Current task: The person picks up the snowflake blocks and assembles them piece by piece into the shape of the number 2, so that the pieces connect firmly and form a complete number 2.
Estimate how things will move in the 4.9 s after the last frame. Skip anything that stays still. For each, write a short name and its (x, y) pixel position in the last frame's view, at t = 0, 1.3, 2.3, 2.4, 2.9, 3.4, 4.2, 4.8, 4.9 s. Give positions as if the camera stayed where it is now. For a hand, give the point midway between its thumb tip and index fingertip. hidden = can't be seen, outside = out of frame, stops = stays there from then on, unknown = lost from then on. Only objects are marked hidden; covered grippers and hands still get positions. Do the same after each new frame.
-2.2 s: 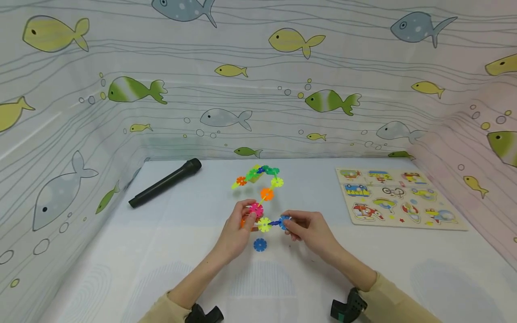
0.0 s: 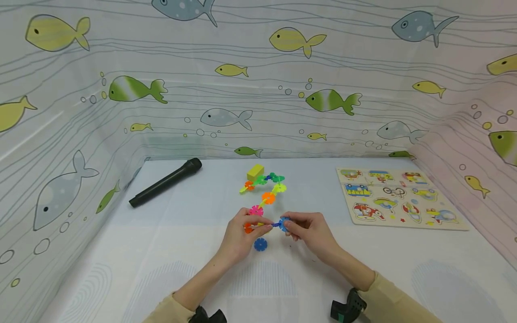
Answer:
multicolored snowflake block chain: (268, 198) (264, 194) (259, 190) (259, 190) (261, 193) (262, 193) (263, 195) stops
blue snowflake block: (260, 244) (260, 244) (261, 245) (262, 246) (285, 226) (292, 215) stops
blue snowflake block: (284, 223) (283, 217) (277, 215) (278, 215) (279, 218) (279, 218) stops
left hand: (267, 228) (261, 213) (251, 208) (251, 209) (252, 209) (249, 206) (253, 209) stops
right hand: (278, 222) (278, 217) (256, 249) (258, 249) (282, 231) (288, 221) stops

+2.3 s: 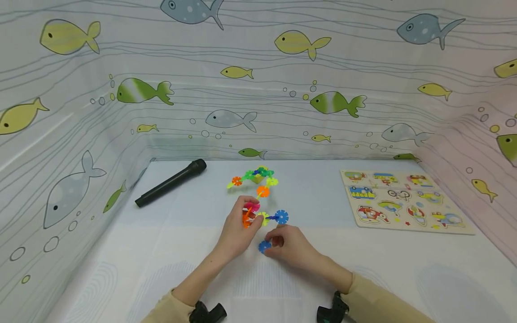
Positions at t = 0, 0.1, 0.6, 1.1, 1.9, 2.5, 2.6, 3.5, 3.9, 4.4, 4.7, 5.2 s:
multicolored snowflake block chain: (263, 191) (263, 191) (265, 194) (266, 194) (268, 196) (270, 198) (270, 198) (275, 209) (279, 216) stops
blue snowflake block: (265, 246) (266, 247) (290, 227) (296, 216) (296, 218) (297, 218) (297, 219) (300, 228) (302, 234) (301, 237) stops
blue snowflake block: (281, 216) (282, 216) (283, 219) (283, 219) (285, 221) (286, 221) (286, 222) (290, 232) (292, 237) stops
left hand: (256, 209) (256, 210) (257, 210) (254, 207) (257, 210) (260, 212) (259, 212) (264, 221) (268, 229) (274, 231) (288, 246) (289, 246)
right hand: (260, 250) (262, 250) (286, 233) (292, 222) (290, 224) (291, 224) (290, 224) (295, 233) (297, 238) (297, 241) stops

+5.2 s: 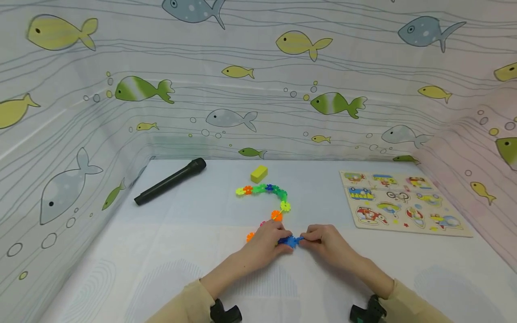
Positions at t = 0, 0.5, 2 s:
left hand: (288, 246) (289, 246) (237, 193)

